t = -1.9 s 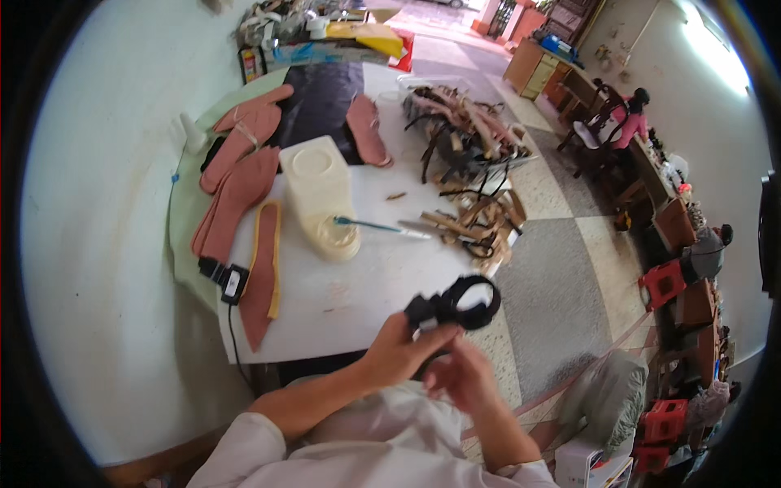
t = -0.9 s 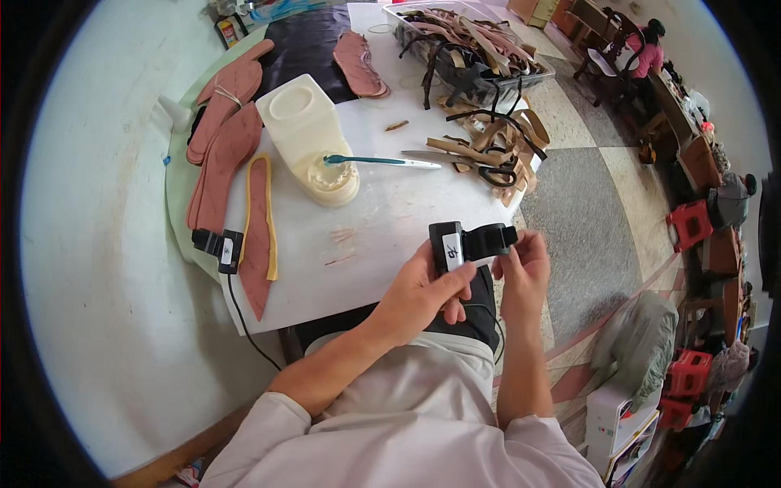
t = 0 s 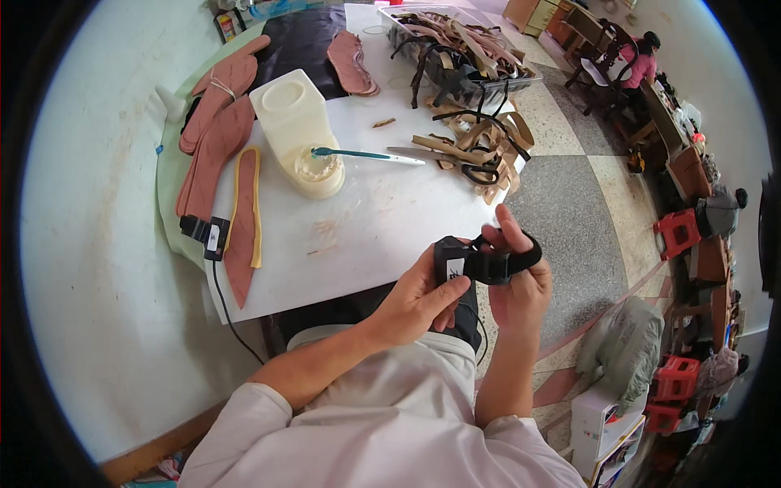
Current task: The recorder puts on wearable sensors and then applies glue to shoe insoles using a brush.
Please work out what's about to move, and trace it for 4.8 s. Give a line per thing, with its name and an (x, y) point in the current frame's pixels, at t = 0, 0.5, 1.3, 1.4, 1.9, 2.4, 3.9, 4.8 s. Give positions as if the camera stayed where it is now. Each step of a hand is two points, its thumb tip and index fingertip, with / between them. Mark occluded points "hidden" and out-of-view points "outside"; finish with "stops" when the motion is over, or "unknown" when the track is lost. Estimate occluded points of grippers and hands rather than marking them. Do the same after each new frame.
black wrist sensor with strap: (470, 262) (473, 274) (461, 265) (461, 263) (483, 291) (476, 301) (485, 323) (481, 299)
left hand: (465, 279)/(468, 246) (469, 292)/(474, 258) (470, 292)/(460, 242) (462, 281)/(426, 213) (463, 300)/(469, 282) (462, 306)/(465, 290) (491, 339)/(478, 320) (479, 310)/(469, 307)
right hand: (507, 256)/(507, 223) (508, 243)/(523, 209) (513, 252)/(502, 199) (515, 254)/(506, 197) (480, 261)/(509, 182) (497, 259)/(511, 173) (455, 172)/(473, 141) (437, 196)/(447, 183)

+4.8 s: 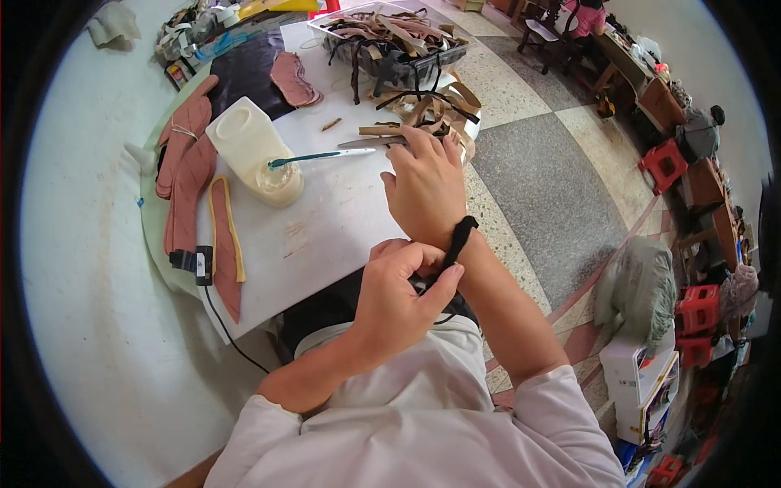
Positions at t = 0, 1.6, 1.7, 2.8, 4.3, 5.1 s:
black wrist sensor with strap: (449, 259) (432, 257) (436, 255) (430, 273) (445, 271) (460, 277)
left hand: (451, 270)/(440, 269) (423, 255)/(414, 265) (426, 257)/(414, 264) (439, 271)/(440, 252) (450, 289)/(457, 249) (462, 298)/(465, 256)
right hand: (389, 175)/(395, 160) (383, 194)/(388, 196) (382, 195)/(388, 196) (381, 198)/(387, 189) (483, 109)/(483, 86) (452, 133)/(451, 119)

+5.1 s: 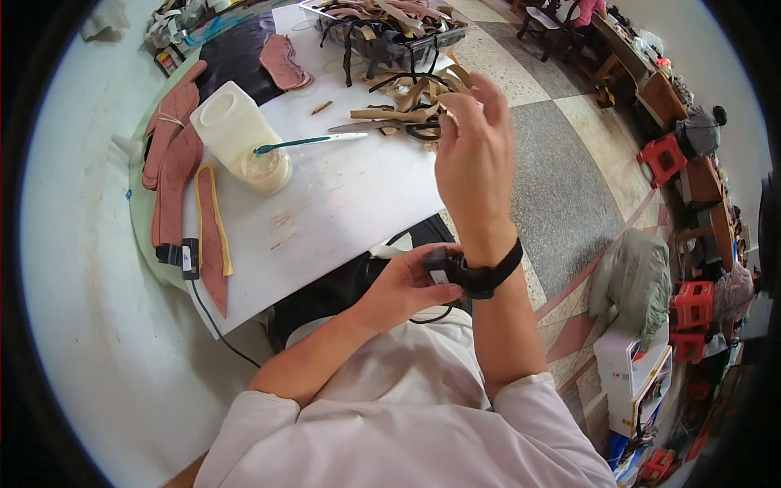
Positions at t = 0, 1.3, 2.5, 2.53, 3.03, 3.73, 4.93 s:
black wrist sensor with strap: (456, 271) (509, 248) hidden hidden (485, 268) (480, 265) hidden
left hand: (458, 293)/(462, 248) (531, 267)/(514, 222) (522, 259)/(525, 236) (520, 254)/(524, 232) (485, 285)/(482, 226) (483, 288)/(496, 245) (546, 268)/(508, 267)
right hand: (450, 117)/(449, 102) (405, 145)/(403, 143) (392, 154)/(393, 153) (391, 157)/(393, 158) (432, 96)/(421, 95) (448, 71)/(440, 65) (372, 154)/(373, 154)

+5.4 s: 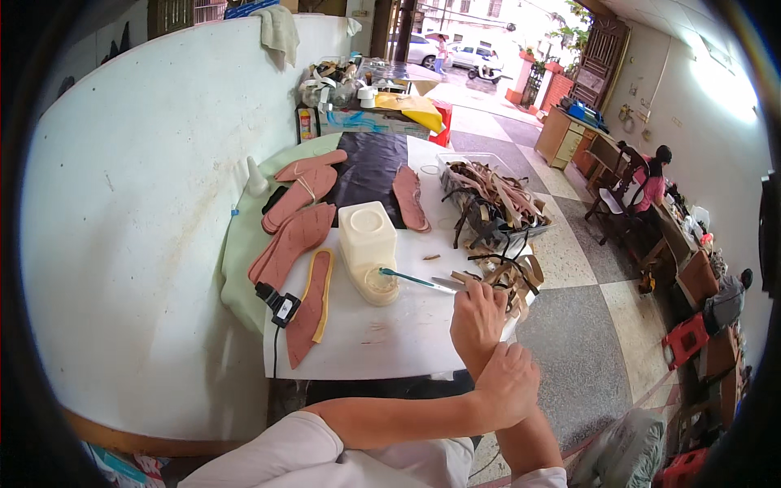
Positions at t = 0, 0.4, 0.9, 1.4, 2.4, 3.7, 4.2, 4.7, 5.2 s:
black wrist sensor with strap: hidden hidden (495, 397) (501, 379) (447, 422) (421, 432) (414, 432) (407, 428) (400, 430)
black wrist sensor with strap: (279, 305) (279, 305) (279, 305) (275, 306) (289, 369) (313, 385) (296, 405) (312, 364) (288, 373)
left hand: (530, 385)/(523, 375) (532, 400)/(525, 396) (290, 308)/(261, 268) (289, 319)/(260, 279) (312, 386)/(269, 339) (330, 418)/(323, 372) (308, 425)/(311, 388) (243, 394)/(227, 369) (295, 395)/(299, 393)
right hand: (464, 306)/(462, 306) (467, 306)/(467, 304) (451, 308)/(453, 302) (441, 319)/(441, 310) (347, 380)/(328, 349) (326, 394)/(327, 402) (337, 423)/(337, 404) (319, 390)/(329, 378) (329, 401)/(294, 389)

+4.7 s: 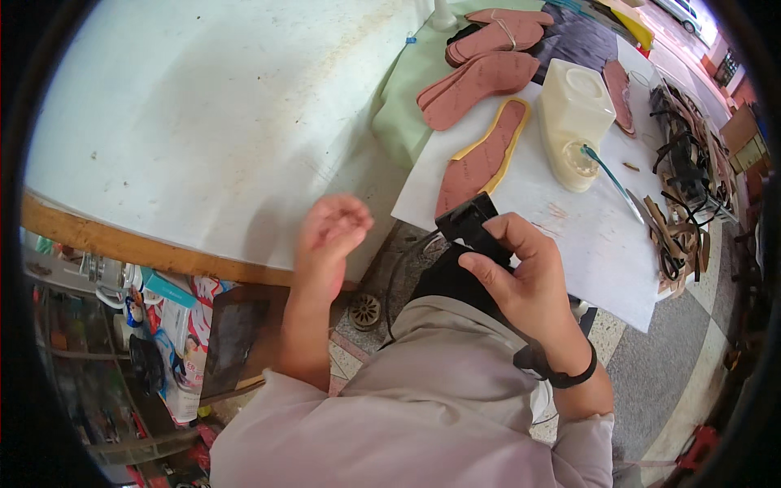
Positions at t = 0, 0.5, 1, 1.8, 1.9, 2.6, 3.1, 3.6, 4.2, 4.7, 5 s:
black wrist sensor with strap: (537, 362) (536, 366) (529, 359) (505, 348) (506, 347) (522, 348) (508, 359) (503, 358) (497, 350) (490, 348) (490, 348)
black wrist sensor with strap: (471, 226) (436, 226) (412, 219) (416, 223) (420, 224) (401, 236) (400, 236) (396, 239) (392, 247) (380, 240) (388, 237)
left hand: (360, 234)/(353, 197) (427, 257)/(436, 256) (416, 214)/(393, 184) (420, 214)/(399, 177) (422, 214)/(402, 176) (385, 196)/(396, 168) (406, 201)/(403, 158) (376, 182)/(409, 169) (406, 181)/(361, 151) (408, 164)/(336, 140) (429, 167)/(360, 126)
right hand: (463, 262)/(485, 252) (471, 283)/(437, 250) (446, 276)/(426, 229) (416, 249)/(432, 216) (421, 247)/(435, 216) (412, 257)/(418, 221) (409, 238)/(413, 247) (404, 247)/(408, 250) (397, 246)/(398, 249) (386, 255)/(389, 257) (391, 256)/(396, 259)

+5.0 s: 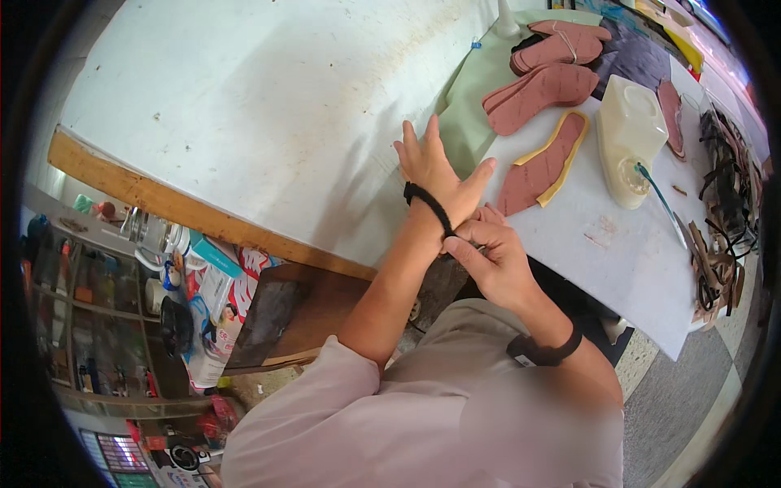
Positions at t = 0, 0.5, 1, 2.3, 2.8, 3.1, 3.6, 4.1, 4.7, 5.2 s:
black wrist sensor with strap: (528, 351) (529, 357) (533, 355) (534, 355) (540, 353) (536, 353) (540, 357) (534, 367) (535, 370) (533, 355)
black wrist sensor with strap: (444, 232) (453, 235) (460, 237) (448, 226) (447, 230) (445, 232) (430, 251) (396, 243) (400, 256) (391, 270)
left hand: (488, 169)/(424, 123) (499, 171)/(446, 120) (496, 161)/(449, 109) (477, 168)/(448, 131) (476, 179)/(449, 139) (470, 181)/(446, 142) (485, 150)/(451, 117) (472, 164)/(474, 142) (493, 170)/(486, 149) (469, 132)/(470, 116)
right hand: (445, 250)/(449, 254) (448, 256)/(459, 256) (459, 255)/(462, 254) (452, 250)/(463, 235) (464, 244)/(470, 234) (458, 248)/(462, 242) (451, 270)/(453, 265) (437, 294)/(421, 276) (438, 311)/(433, 279) (445, 290)/(438, 277)

